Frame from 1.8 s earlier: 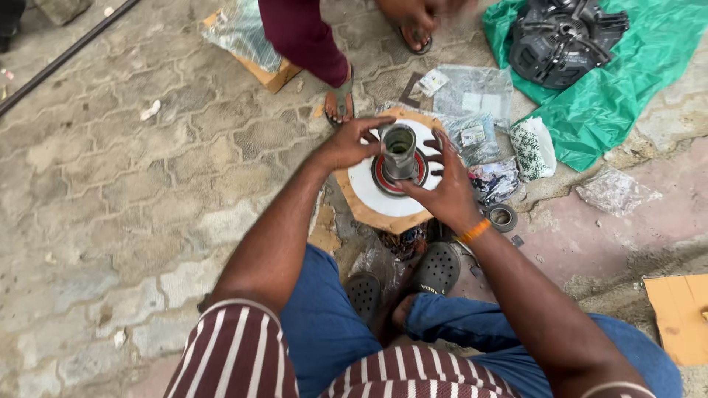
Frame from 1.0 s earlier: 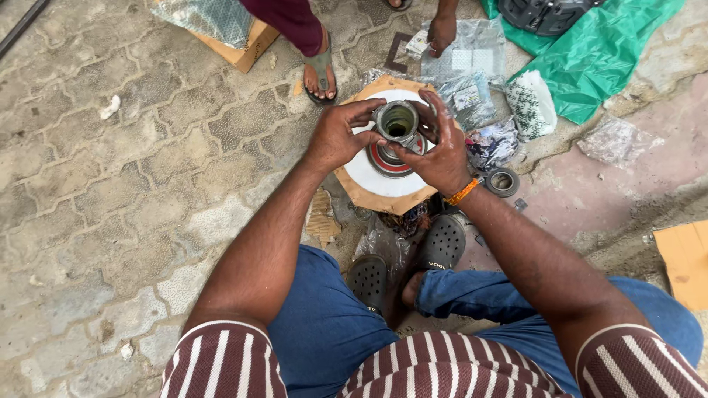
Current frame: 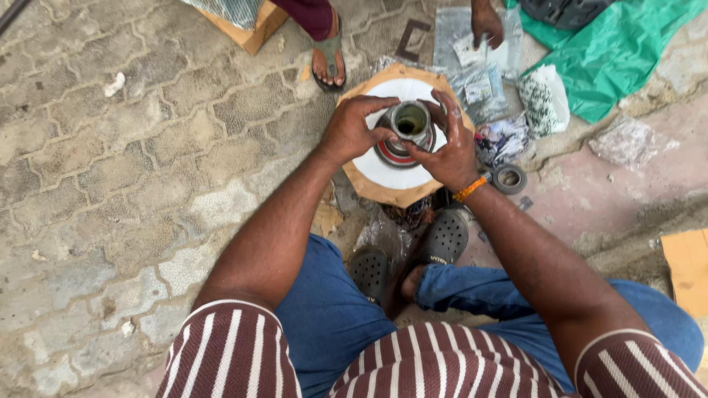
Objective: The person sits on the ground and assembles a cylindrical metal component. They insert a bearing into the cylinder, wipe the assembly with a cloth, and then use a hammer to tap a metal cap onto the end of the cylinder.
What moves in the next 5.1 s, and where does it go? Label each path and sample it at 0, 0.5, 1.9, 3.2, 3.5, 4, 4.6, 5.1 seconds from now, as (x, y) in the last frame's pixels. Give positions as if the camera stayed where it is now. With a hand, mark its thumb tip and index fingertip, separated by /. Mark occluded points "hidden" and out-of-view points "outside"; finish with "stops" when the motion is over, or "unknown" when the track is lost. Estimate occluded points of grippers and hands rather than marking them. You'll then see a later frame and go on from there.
cylindrical metal shaft and bearing assembly: (406, 133) (420, 125) (356, 149) (402, 124) (413, 104) (397, 105) (388, 115) (389, 107)
left hand: (397, 141)/(400, 103) (433, 156)/(406, 93) (299, 134)/(300, 135) (340, 121)/(364, 116) (362, 104)/(366, 118) (347, 74)/(361, 113) (378, 106)/(371, 111) (380, 105)/(368, 113)
right hand: (404, 146)/(435, 92) (428, 161)/(457, 112) (398, 114)/(389, 151) (425, 143)/(412, 138) (425, 118)/(417, 110) (409, 116)/(415, 106) (398, 99)/(406, 115) (393, 103)/(412, 106)

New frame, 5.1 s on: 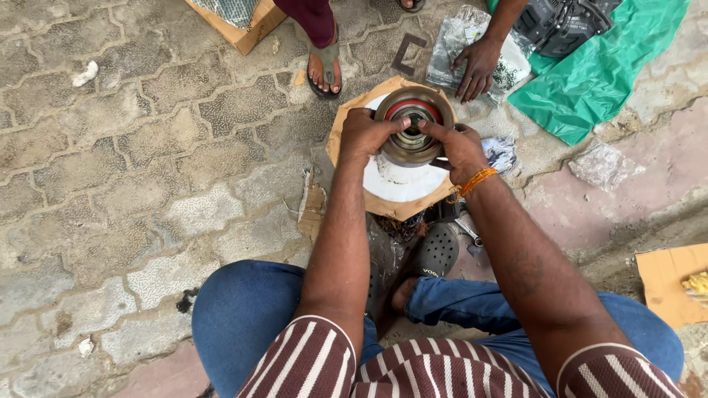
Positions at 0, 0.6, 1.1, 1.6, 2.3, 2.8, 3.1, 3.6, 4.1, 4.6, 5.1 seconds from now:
cylindrical metal shaft and bearing assembly: (413, 127) (419, 128) (429, 132) (432, 136) (432, 137) (431, 136) (425, 133) (434, 124) (432, 124) (431, 109) (432, 125)
left hand: (405, 125)/(386, 131) (415, 125)/(390, 130) (424, 130)/(392, 137) (440, 125)/(419, 133) (441, 124)/(415, 132) (440, 126)/(407, 133) (425, 126)/(402, 132) (434, 116)/(410, 123) (432, 105)/(404, 120) (432, 101)/(400, 112) (438, 109)/(410, 119)
right hand: (422, 125)/(432, 127) (428, 129)/(446, 131) (441, 129)/(463, 131) (446, 131)/(442, 147) (449, 135)/(442, 148) (450, 131)/(443, 143) (442, 132)/(436, 145) (447, 124)/(458, 129) (454, 112)/(446, 132) (441, 110)/(447, 113) (455, 108)/(448, 125)

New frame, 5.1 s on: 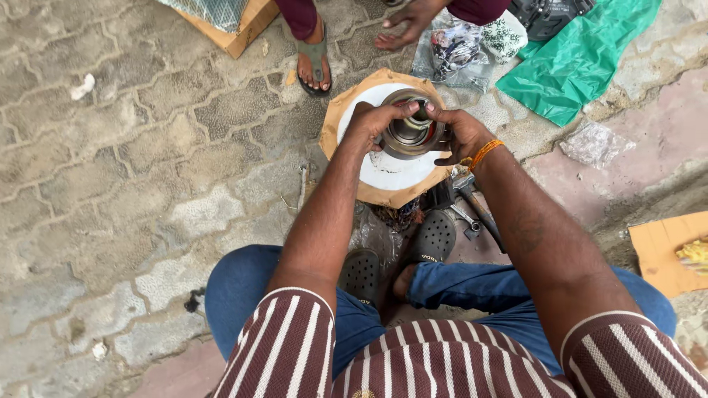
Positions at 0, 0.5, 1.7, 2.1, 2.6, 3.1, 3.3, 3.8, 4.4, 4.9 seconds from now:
cylindrical metal shaft and bearing assembly: (410, 124) (421, 117) (416, 113) (414, 122) (416, 120) (417, 114) (420, 113) (427, 112) stops
left hand: (413, 108)/(390, 118) (425, 111)/(390, 114) (413, 104)/(387, 109) (421, 104)/(388, 112) (412, 145)/(414, 98) (417, 136)/(406, 102) (421, 135)/(411, 101) (429, 130)/(422, 100) stops
right hand: (430, 106)/(427, 122) (429, 109)/(432, 120) (425, 109)/(434, 114) (434, 111)/(435, 131) (457, 93)/(461, 96) (441, 106)/(437, 92) (443, 105)/(437, 90) (448, 123)/(425, 112) (441, 112)/(422, 95) (491, 117)/(463, 100)

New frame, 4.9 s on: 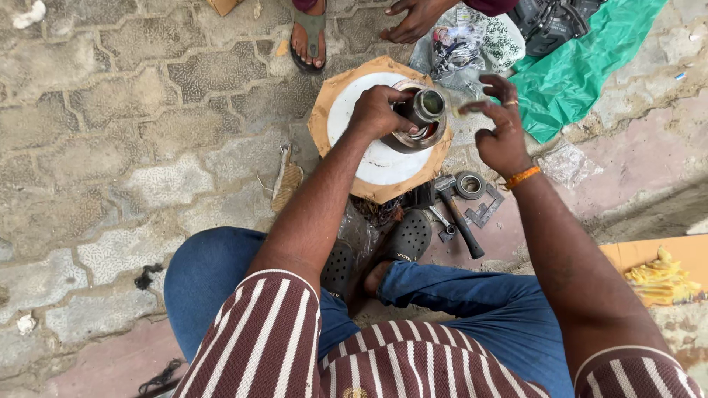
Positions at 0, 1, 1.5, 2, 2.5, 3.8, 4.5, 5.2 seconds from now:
right hand: (483, 132)/(459, 110) (466, 144)/(444, 113) (448, 84)/(424, 98) (478, 125)/(430, 119) (440, 151)/(436, 131) (451, 155)/(453, 108) (426, 151)/(434, 124) (456, 171)/(454, 149)

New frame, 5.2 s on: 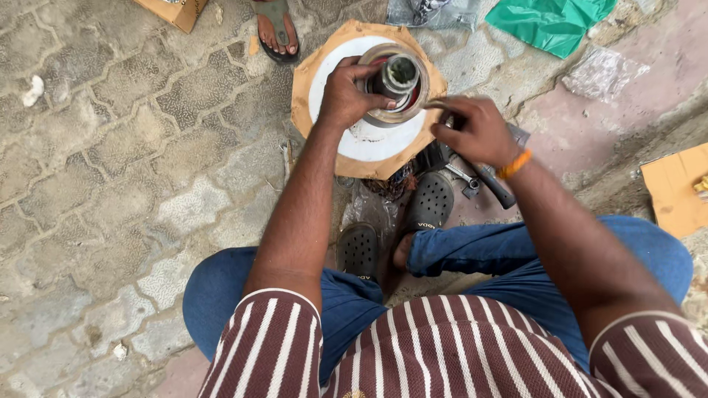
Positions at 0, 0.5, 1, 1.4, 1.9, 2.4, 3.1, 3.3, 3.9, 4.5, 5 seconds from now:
cylindrical metal shaft and bearing assembly: (393, 83) (396, 77) (400, 71) (399, 61) (399, 60) (398, 62) (394, 56) (391, 52) (399, 47) (396, 58) (402, 48)
dark multicoloured cleaning rag: (391, 184) (396, 176) (450, 111) (447, 69) (430, 58) (435, 59) (440, 98) (470, 93) (439, 45) (391, 15) (465, 4)
left hand: (393, 110)/(380, 69) (396, 103)/(384, 63) (399, 99)/(386, 57) (402, 90)/(386, 46) (400, 88)/(387, 43) (399, 91)/(388, 45) (398, 82)/(378, 43) (398, 80)/(378, 38) (404, 78)/(383, 34) (403, 72)/(385, 47) (404, 75)/(393, 33)
right hand: (436, 132)/(429, 109) (373, 182)/(375, 167) (458, 99)/(465, 91) (440, 6)/outside (408, 24)/(412, 19) (434, 36)/(418, 29) (455, 63)/(453, 47) (502, 53)/(496, 51) outside (382, 39)/(374, 38) outside

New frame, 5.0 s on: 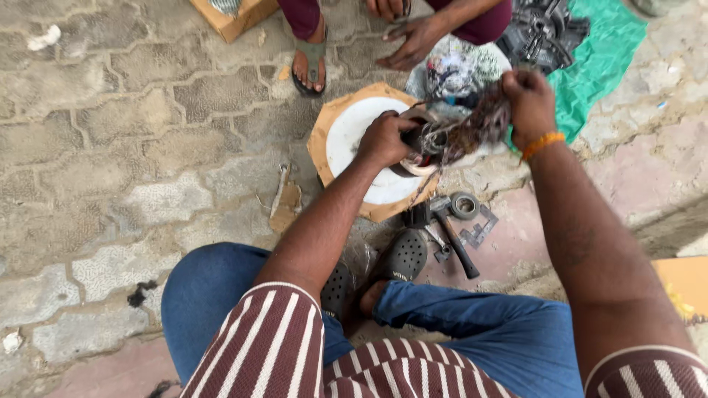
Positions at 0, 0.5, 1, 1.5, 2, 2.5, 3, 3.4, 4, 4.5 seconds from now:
cylindrical metal shaft and bearing assembly: (421, 142) (414, 138) (414, 139) (421, 133) (412, 141) (419, 136) (410, 135) (408, 134) (407, 142) (422, 142)
dark multicoloured cleaning rag: (476, 126) (498, 184) (440, 180) (431, 179) (445, 157) (444, 202) (432, 174) (455, 149) (419, 102) (428, 94)
left hand: (417, 162)/(417, 128) (413, 161)/(410, 125) (414, 159)/(409, 121) (423, 152)/(414, 119) (415, 141)/(416, 131) (421, 156)/(412, 119) (412, 153)/(404, 118) (411, 155)/(403, 117) (412, 148)/(405, 127) (426, 161)/(418, 125)
right hand: (505, 78)/(504, 72) (558, 167)/(550, 161) (463, 163)/(464, 144) (432, 151)/(435, 142) (414, 120)/(411, 112) (455, 197)/(464, 170) (413, 183)/(426, 160) (481, 132)/(489, 113) (405, 127)/(408, 124) (420, 117)/(425, 109)

